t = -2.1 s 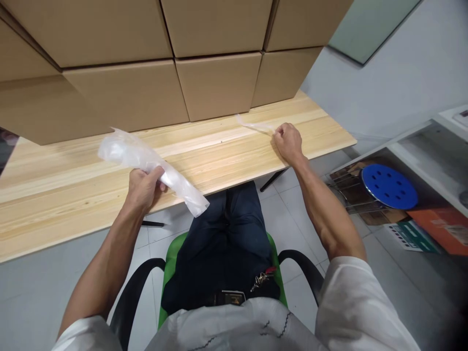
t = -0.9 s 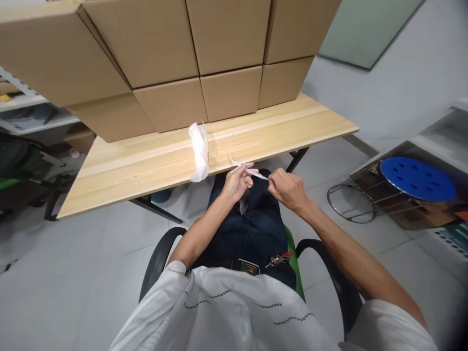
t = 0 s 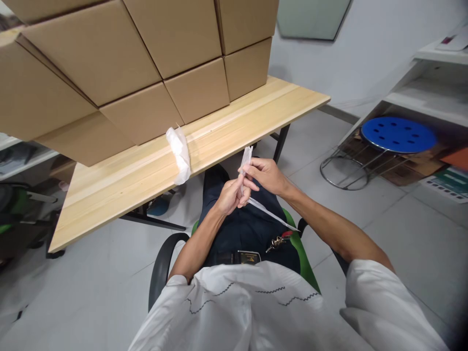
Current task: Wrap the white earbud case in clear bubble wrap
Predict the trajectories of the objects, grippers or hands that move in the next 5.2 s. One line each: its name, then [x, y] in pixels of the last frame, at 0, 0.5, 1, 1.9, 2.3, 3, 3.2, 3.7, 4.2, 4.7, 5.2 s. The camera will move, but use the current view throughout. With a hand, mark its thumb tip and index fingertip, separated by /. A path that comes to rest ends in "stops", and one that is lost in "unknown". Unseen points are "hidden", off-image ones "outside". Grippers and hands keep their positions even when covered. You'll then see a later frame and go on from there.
clear plastic strip: [246, 190] [244, 190] [244, 194] [234, 201] [233, 200] [235, 201] [235, 201] [233, 202] [233, 205] stops
left hand: [245, 171]/[256, 193] [245, 168]/[240, 175] [239, 168]/[236, 178] [244, 171]/[238, 181] [240, 171]/[234, 182] [241, 169]/[234, 182] [239, 170]/[234, 182] [238, 171]/[233, 182] [242, 172]/[238, 181] [241, 173]/[235, 185] [240, 173]/[238, 181]
right hand: [237, 166]/[241, 175] [235, 175]/[250, 181] [235, 176]/[247, 183] [239, 168]/[251, 171] [247, 158]/[258, 165] [236, 172]/[245, 175] [238, 170]/[247, 173] [244, 168]/[244, 175] [238, 173]/[247, 176] stops

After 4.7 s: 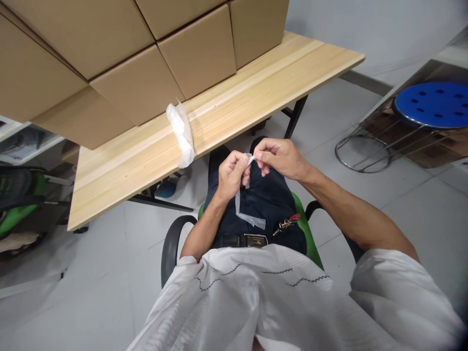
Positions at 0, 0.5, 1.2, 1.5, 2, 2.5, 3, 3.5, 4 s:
left hand: [249, 154]/[242, 167] [248, 154]/[245, 164] [244, 150]/[239, 162] [246, 151]/[242, 165] [243, 149]/[238, 166] [240, 149]/[238, 164] [242, 146]/[238, 164] stops
right hand: [245, 158]/[257, 159] [246, 156]/[258, 159] [248, 148]/[254, 152] [242, 159]/[253, 162] [243, 157]/[252, 162] [241, 163]/[250, 163] [243, 162]/[254, 162] [238, 169]/[247, 170] [238, 165]/[246, 168]

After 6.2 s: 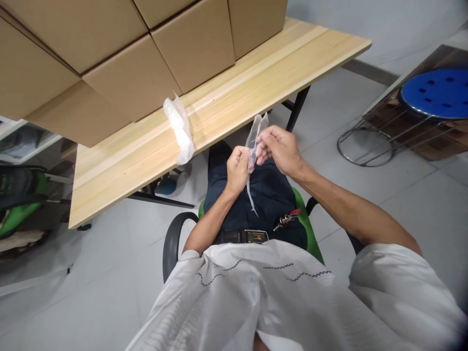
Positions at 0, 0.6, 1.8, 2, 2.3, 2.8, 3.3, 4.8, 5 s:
clear plastic strip: [251, 161] [248, 159] [248, 156] [247, 155] [244, 152] [242, 149] [247, 144] [239, 135] [237, 138]
left hand: [250, 142]/[247, 158] [244, 140]/[242, 156] [250, 144]/[243, 158] [245, 144]/[241, 159] [243, 142]/[239, 158] [239, 138]/[236, 157] [248, 142]/[242, 159] [243, 137]/[240, 153] [255, 145]/[246, 157]
right hand: [255, 129]/[260, 140] [243, 143]/[253, 154] [242, 152]/[256, 160] [241, 153]/[252, 160] [237, 162]/[249, 167] [235, 169]/[248, 172] [240, 160]/[251, 166] [243, 173]/[250, 175] [249, 174]/[253, 176]

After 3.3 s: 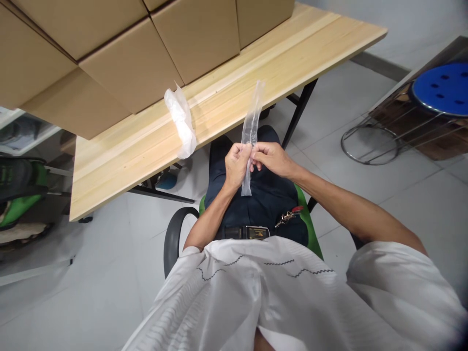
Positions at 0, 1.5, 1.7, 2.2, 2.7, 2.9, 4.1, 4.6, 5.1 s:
clear plastic strip: [250, 138] [242, 129] [240, 132] [233, 131] [236, 147] stops
left hand: [251, 136]/[245, 154] [246, 130]/[242, 147] [258, 139]/[249, 152] [252, 133]/[250, 148] [221, 118]/[236, 127] [208, 115]/[225, 114] [171, 100]/[198, 115] [171, 106]/[193, 122] [167, 103]/[192, 121]
right hand: [242, 155]/[254, 162] [245, 168]/[252, 171] [251, 170]/[255, 172] [239, 164]/[249, 172] [241, 166]/[256, 173] [244, 167]/[259, 173] [256, 164]/[268, 169] [258, 165]/[270, 168] [260, 164]/[270, 168]

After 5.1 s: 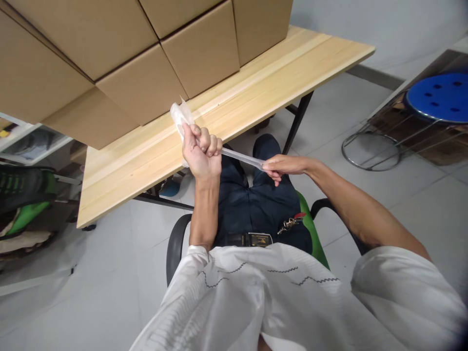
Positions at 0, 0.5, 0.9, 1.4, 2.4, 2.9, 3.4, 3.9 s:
clear plastic strip: [237, 155] [238, 157] [245, 158] [234, 164] [278, 79] [260, 78] [258, 85] [259, 84]
left hand: [174, 117]/[197, 133] [179, 115]/[203, 134] [198, 117]/[219, 139] [177, 129]/[197, 148] [137, 145]/[160, 160] [169, 152]/[172, 158] [196, 152]/[182, 145] [203, 154]/[195, 146]
right hand: [262, 171]/[272, 175] [262, 147]/[261, 150] [243, 161]/[246, 171] [242, 171]/[251, 179] [298, 81]/[291, 89] [274, 79]/[273, 81] [262, 96]/[259, 75] [265, 107]/[261, 105]

